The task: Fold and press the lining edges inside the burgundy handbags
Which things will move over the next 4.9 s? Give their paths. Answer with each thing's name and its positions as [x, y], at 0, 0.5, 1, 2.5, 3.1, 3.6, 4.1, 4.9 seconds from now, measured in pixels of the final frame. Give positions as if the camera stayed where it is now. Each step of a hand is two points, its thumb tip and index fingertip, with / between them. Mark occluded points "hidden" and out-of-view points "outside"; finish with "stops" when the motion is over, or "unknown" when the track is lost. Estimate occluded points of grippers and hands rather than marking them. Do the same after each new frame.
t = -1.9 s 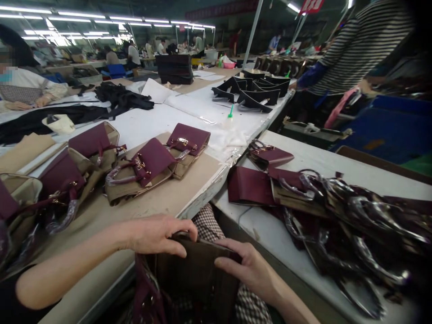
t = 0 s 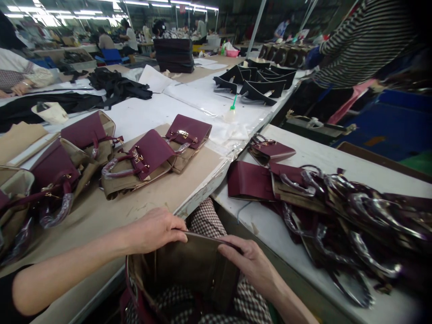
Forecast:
burgundy handbag with olive lining: [181, 279] [170, 285] [172, 286] [179, 297] [176, 292] [171, 288] [170, 289] [174, 292]
left hand: [189, 237]/[181, 242] [184, 238]/[175, 244] [161, 248]/[163, 247] [154, 260]/[150, 255] [152, 249]/[149, 239] [154, 243]/[151, 235] [152, 247]/[151, 237] [147, 244]/[144, 252]
right hand: [219, 245]/[211, 243] [190, 248]/[192, 235] [190, 238]/[184, 240] [172, 258]/[164, 246] [162, 245]/[163, 236] [163, 238]/[160, 237] [164, 239]/[163, 242] [164, 239]/[169, 247]

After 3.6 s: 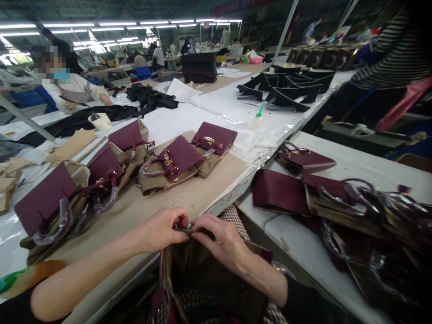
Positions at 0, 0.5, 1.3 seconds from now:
left hand: [188, 238]/[185, 231] [187, 242]/[185, 233] [182, 238]/[179, 245]
right hand: [195, 235]/[193, 234] [196, 237]/[195, 239] [197, 236]/[200, 246]

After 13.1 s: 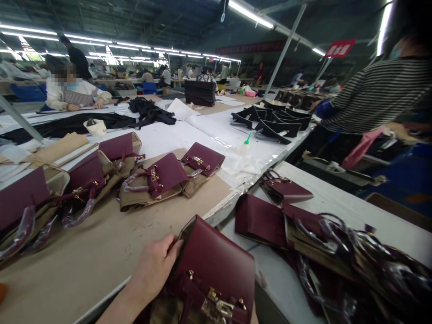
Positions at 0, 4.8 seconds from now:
burgundy handbag with olive lining: [121, 150] [200, 129]
left hand: [180, 241]/[176, 256] [152, 122]/[151, 132]

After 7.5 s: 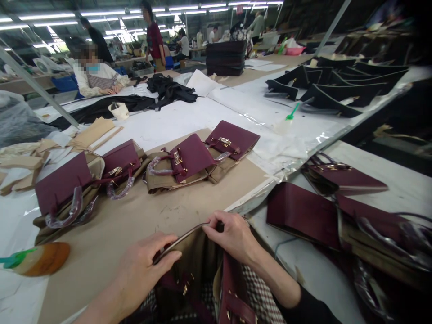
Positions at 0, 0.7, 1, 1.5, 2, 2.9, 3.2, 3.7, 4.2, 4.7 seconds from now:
burgundy handbag with olive lining: [201, 279] [200, 284] [208, 287] [207, 284] [206, 285] [205, 288] [234, 317] outside [228, 317] [225, 316]
left hand: [177, 251]/[180, 245] [201, 236]/[197, 246] [202, 238]/[197, 248] [202, 241]/[204, 242] [205, 243]/[217, 237] [232, 240]/[227, 238] [224, 253]/[225, 251] [223, 276]/[229, 274] [225, 267]/[222, 266] [221, 265]/[219, 267]
right hand: [208, 226]/[214, 233] [210, 235]/[214, 239] [220, 243]/[220, 242] [225, 239]/[226, 240] [229, 234]/[232, 239] [242, 319]/[254, 249] [286, 322]/[275, 267] outside/[269, 300] [288, 317]/[282, 304] [275, 308]/[280, 308]

